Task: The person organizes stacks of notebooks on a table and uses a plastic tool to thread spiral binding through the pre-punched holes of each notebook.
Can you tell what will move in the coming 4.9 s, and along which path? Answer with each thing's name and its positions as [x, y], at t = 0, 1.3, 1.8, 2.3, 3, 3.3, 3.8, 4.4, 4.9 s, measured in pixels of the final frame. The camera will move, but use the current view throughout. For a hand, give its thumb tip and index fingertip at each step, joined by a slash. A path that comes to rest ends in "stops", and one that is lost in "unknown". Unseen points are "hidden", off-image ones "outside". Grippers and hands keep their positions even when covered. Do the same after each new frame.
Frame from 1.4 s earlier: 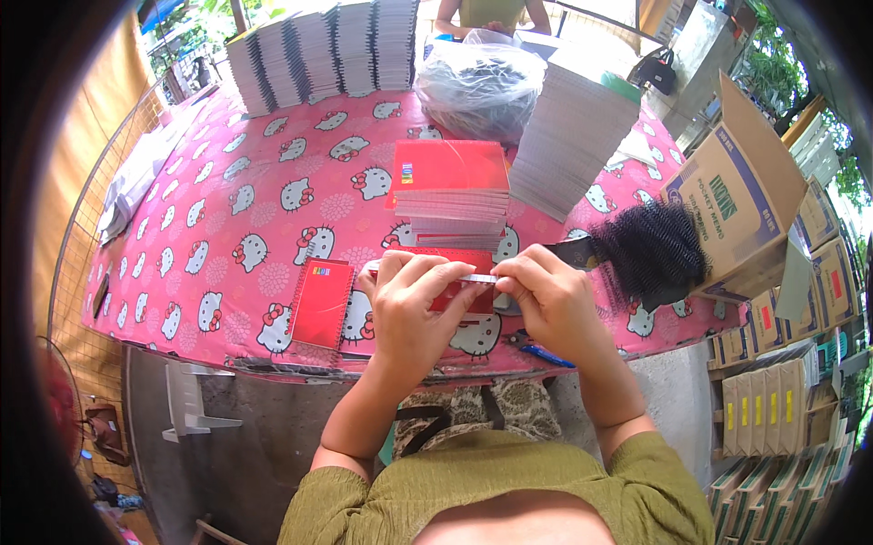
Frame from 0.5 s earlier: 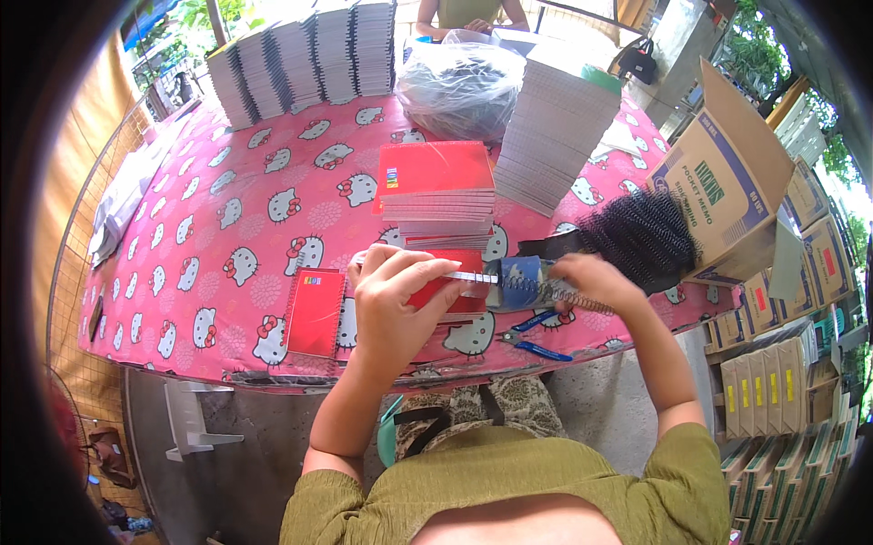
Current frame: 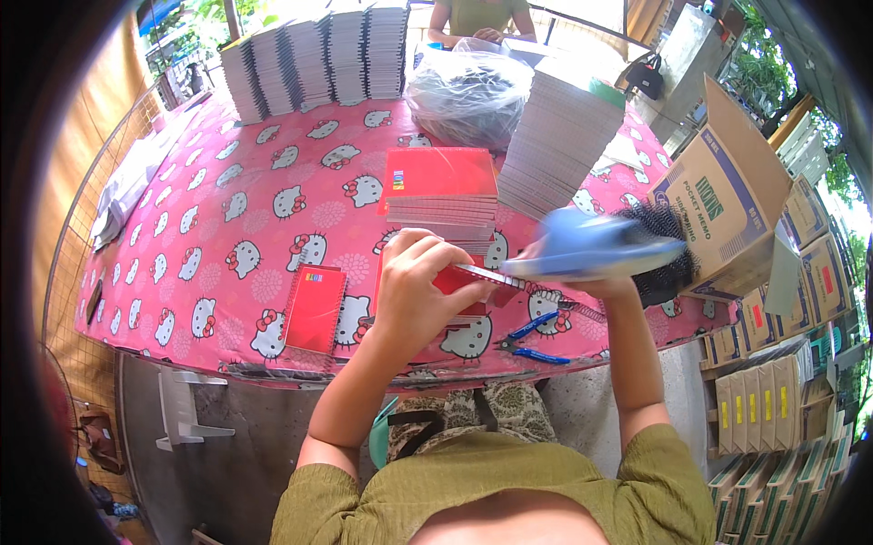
blue camouflage slipper: [593, 249] [514, 230] [573, 231] stops
blue-handled cutting pliers: [528, 342] [528, 342] [528, 342] [518, 344] [487, 369] [530, 328] stops
red pocket notebook: [461, 278] [467, 287] [427, 259] [442, 281] [440, 294] [318, 291] [312, 306] stops
red pocket notebook: [471, 302] [471, 302] [471, 302] [471, 302] [471, 302] [471, 302] [471, 302] [449, 274] [444, 272]
black spiral coil: [548, 294] [488, 279] [456, 262] [475, 277] [476, 287] [289, 274] [308, 288] [336, 309] [336, 309]
black spiral coil: hidden hidden hidden hidden hidden hidden hidden [542, 261] [521, 273]
left hand: [483, 285]/[463, 268] [421, 280]/[408, 244] [446, 305]/[422, 307] [462, 330]/[450, 329] [457, 338]/[460, 333] [270, 311]/[265, 326] [416, 252]/[423, 239] [445, 264]/[444, 255] [465, 272]/[452, 263]
right hand: [546, 269]/[539, 245] [494, 258]/[482, 227] [542, 269]/[567, 260] [518, 355]/[528, 324] [502, 353]/[478, 384] [520, 346]/[532, 315] [624, 237]/[629, 235] [547, 271]/[547, 258] [505, 278]/[504, 266]

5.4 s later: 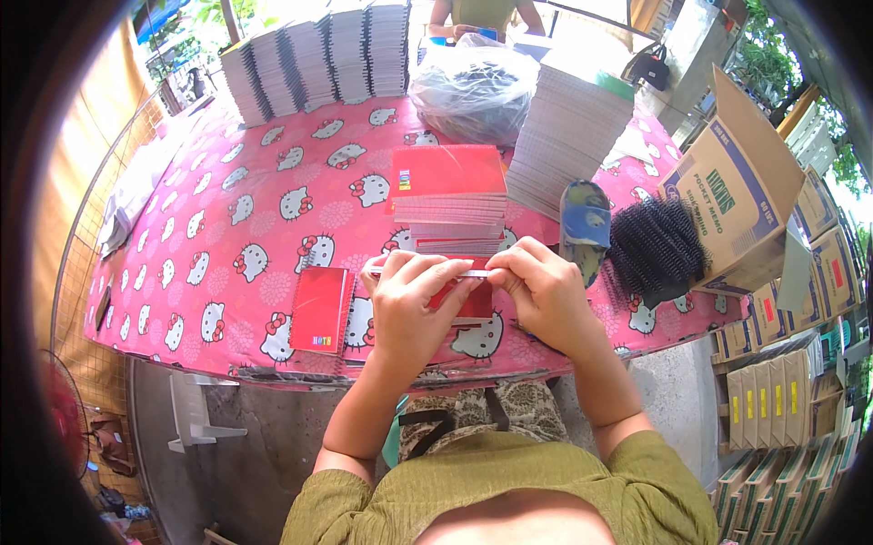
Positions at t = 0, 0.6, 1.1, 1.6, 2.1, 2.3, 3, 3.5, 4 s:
blue camouflage slipper: [585, 229] [585, 229] [601, 228] [589, 266] [533, 240] [529, 243] [490, 231] [571, 212] [535, 234]
red pocket notebook: [443, 278] [451, 281] [458, 285] [477, 283] [475, 275] [476, 280] [492, 289] [458, 268] [438, 279]
black spiral coil: [491, 274] [491, 282] [545, 299] [559, 306] [549, 290] [530, 285] [500, 274] [470, 262] [474, 282]
left hand: [467, 283]/[461, 265] [475, 288]/[467, 275] [483, 295]/[466, 278] [505, 297]/[487, 277] [493, 287]/[482, 239] [467, 276]/[453, 236] [450, 275]/[442, 244] [449, 307]/[420, 298] [471, 331]/[457, 323]
right hand: [489, 277]/[495, 268] [499, 281]/[506, 284] [590, 268]/[604, 256] [559, 272]/[564, 258] [527, 257]/[532, 233] [520, 266]/[523, 243] [513, 246]/[516, 225] [550, 257]/[573, 250] [542, 349]/[553, 317]

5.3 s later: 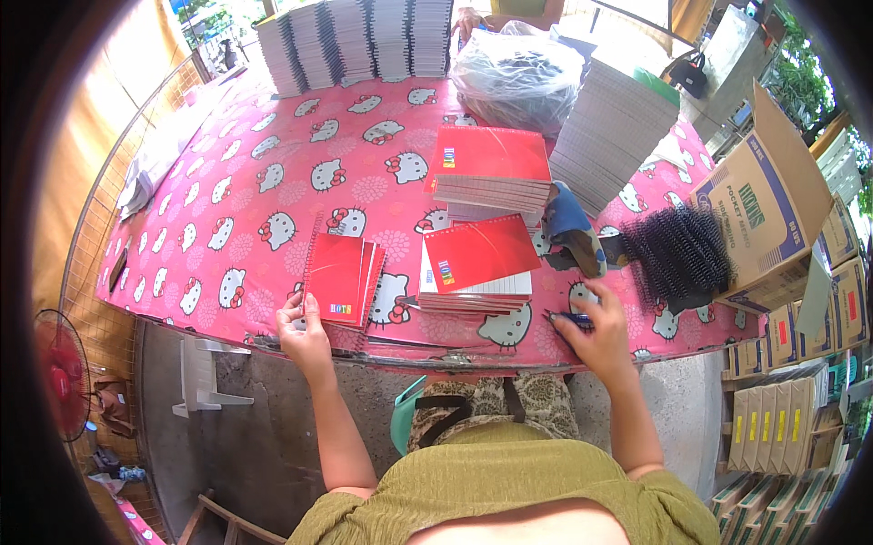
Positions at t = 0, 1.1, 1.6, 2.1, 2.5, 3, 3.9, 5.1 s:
blue camouflage slipper: [573, 229] [573, 229] [573, 229] [573, 229] [573, 229] [573, 229] [573, 229] [580, 246]
red pocket notebook: [480, 252] [497, 256] [485, 263] [493, 259] [491, 261] [493, 261] [494, 260] [495, 269]
black spiral coil: [310, 266] [372, 271] stops
black spiral coil: hidden hidden hidden [640, 243] [580, 262] [578, 267] [545, 261] [588, 292]
left hand: [307, 292]/[301, 305] [458, 261]/[448, 206] [507, 267]/[503, 238] [520, 265]/[511, 248] [518, 267]/[510, 247] [519, 268]/[511, 248] [521, 269]/[518, 248] [517, 282]/[512, 247]
right hand: [559, 321]/[576, 298] [515, 268]/[533, 246] [530, 271]/[544, 255] [639, 240]/[641, 238] [564, 271]/[565, 249] [569, 267]/[564, 252] [545, 264]/[550, 254] [592, 262]/[612, 244]

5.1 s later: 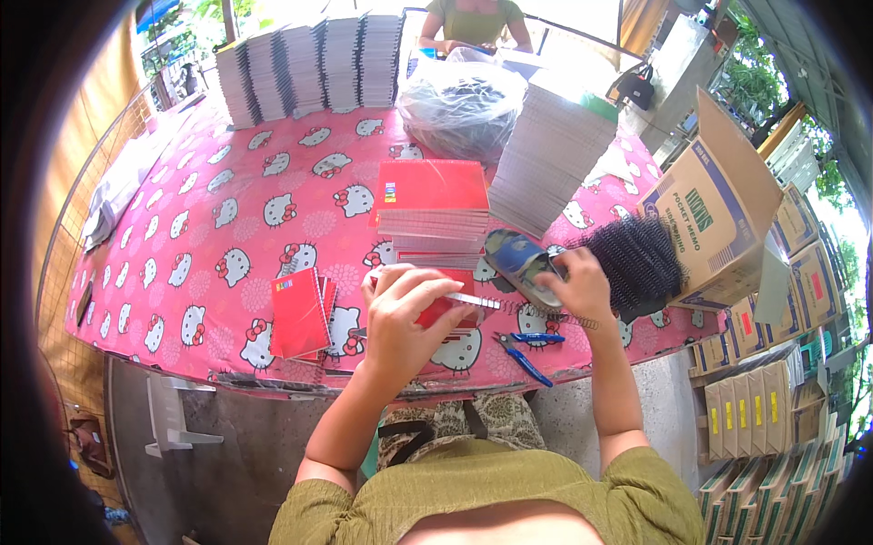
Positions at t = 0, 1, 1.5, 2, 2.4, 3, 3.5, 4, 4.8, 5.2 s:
blue camouflage slipper: [525, 267] [513, 259] [521, 245] [543, 238] [518, 259] stops
blue-handled cutting pliers: [524, 349] [524, 349] [524, 349] [524, 349] [519, 345] [484, 363] [463, 381] [528, 316] [548, 333] [548, 333]
red pocket notebook: [441, 297] [465, 296] [466, 299] [469, 292] [419, 292] [427, 296] [426, 305] [300, 307] [307, 309] [307, 309]
red pocket notebook: [457, 278] [457, 278] [457, 278] [457, 278] [457, 278] [457, 278] [457, 278] [457, 278] [427, 291] [430, 295]
black spiral coil: [532, 312] [510, 302] [484, 293] [475, 279] [453, 290] [460, 301] [460, 307] [275, 306] [335, 308] [335, 308]
left hand: [462, 308]/[454, 275] [482, 310]/[464, 265] [429, 290]/[413, 252] [437, 286]/[423, 269] [434, 347]/[446, 330] [459, 348]/[439, 344] [440, 349]/[429, 350] [276, 322]/[269, 333] [440, 294]/[432, 260] [456, 295]/[449, 281]
right hand: [540, 280]/[559, 261] [520, 278]/[525, 261] [496, 264]/[498, 242] [545, 272]/[562, 262] [516, 347]/[533, 309] [483, 384]/[492, 347] [484, 378]/[472, 370] [507, 320]/[525, 293] [461, 302]/[476, 287] [570, 267]/[576, 256]

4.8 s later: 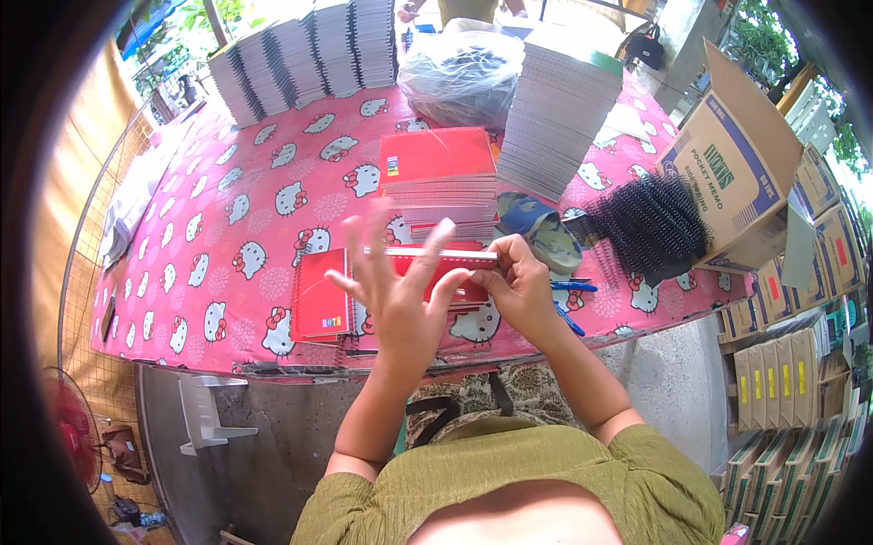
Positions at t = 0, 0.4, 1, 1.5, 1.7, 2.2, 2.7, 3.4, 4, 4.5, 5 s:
blue camouflage slipper: [539, 232] [539, 232] [539, 232] [539, 232] [539, 232] [539, 232] [540, 218] [600, 223] [519, 200] [569, 168] [539, 218]
blue-handled cutting pliers: [567, 301] [567, 301] [567, 301] [567, 301] [567, 301] [567, 301] [567, 301] [567, 301] [567, 301] [567, 301] [547, 294]
red pocket notebook: [436, 266] [439, 268] [439, 268] [434, 271] [436, 272] [434, 275] [440, 273] [463, 271] [463, 266] [467, 268] [431, 277]
black spiral coil: hidden [589, 226] [537, 257] [496, 264] [486, 265] [477, 270] [525, 279] [531, 277] [479, 255] [475, 254] [470, 274]
left hand: [451, 267]/[439, 233] [468, 267]/[459, 253] [466, 271]/[460, 253] [466, 274]/[455, 252] [466, 276]/[456, 255] [468, 280]/[460, 260] [477, 283]/[457, 243] [489, 279]/[469, 237] [445, 257]/[417, 219] [439, 266]/[428, 241] [472, 312]/[458, 297]
right hand: [475, 274]/[489, 258] [589, 232]/[594, 221] [517, 269]/[517, 247] [499, 266]/[501, 251] [490, 267]/[498, 255] [486, 268]/[494, 265] [547, 258]/[573, 235] [543, 254]/[537, 223] [514, 242]/[504, 213] [548, 210]/[557, 191] [551, 306]/[569, 275]

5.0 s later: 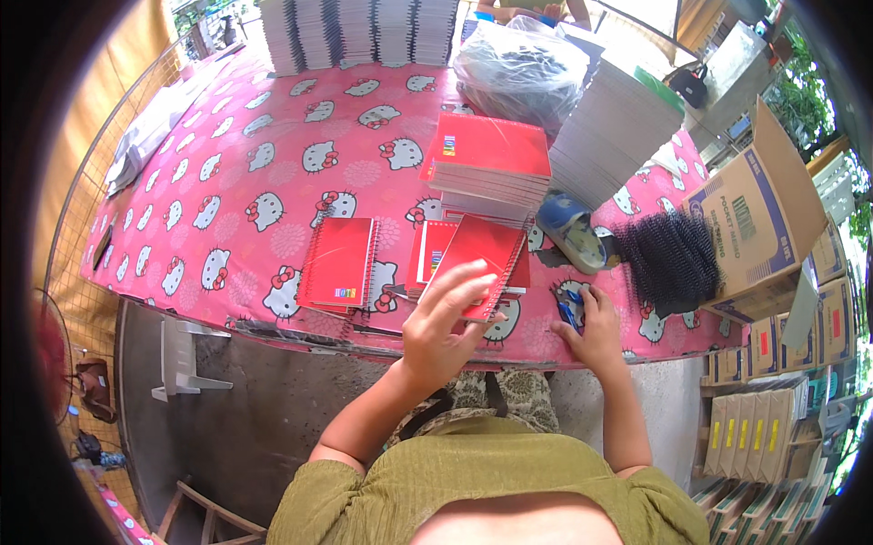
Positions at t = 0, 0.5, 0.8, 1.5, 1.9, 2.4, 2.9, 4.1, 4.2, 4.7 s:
blue-handled cutting pliers: [570, 304] [556, 340] [530, 363] [655, 340] stops
red pocket notebook: [476, 266] [489, 267] [491, 278] [341, 262] [317, 264] stops
red pocket notebook: [434, 251] [434, 251] [434, 251] [434, 251] [530, 248] [492, 258] [478, 253] [472, 256] [476, 253] [490, 244]
black spiral coil: [510, 270] [519, 266] [524, 284] hidden hidden [298, 262] stops
black spiral coil: hidden hidden hidden hidden hidden hidden hidden [617, 240] [614, 239] [534, 260]
left hand: [500, 309]/[492, 291] [499, 313]/[498, 302] [484, 319]/[495, 310] [364, 232]/[367, 212] [381, 231]/[379, 187] [468, 259]/[461, 219] [488, 261]/[477, 230] [505, 260]/[494, 252] [505, 259]/[494, 250] [508, 266]/[492, 256]
right hand: [563, 317]/[585, 290] [527, 358]/[542, 323] [538, 365]/[526, 347] [525, 254]/[540, 240] [522, 264]/[547, 248] [492, 273]/[514, 259] [486, 272]/[503, 260] [623, 245]/[624, 238] [623, 244]/[624, 235] [534, 266]/[538, 248]

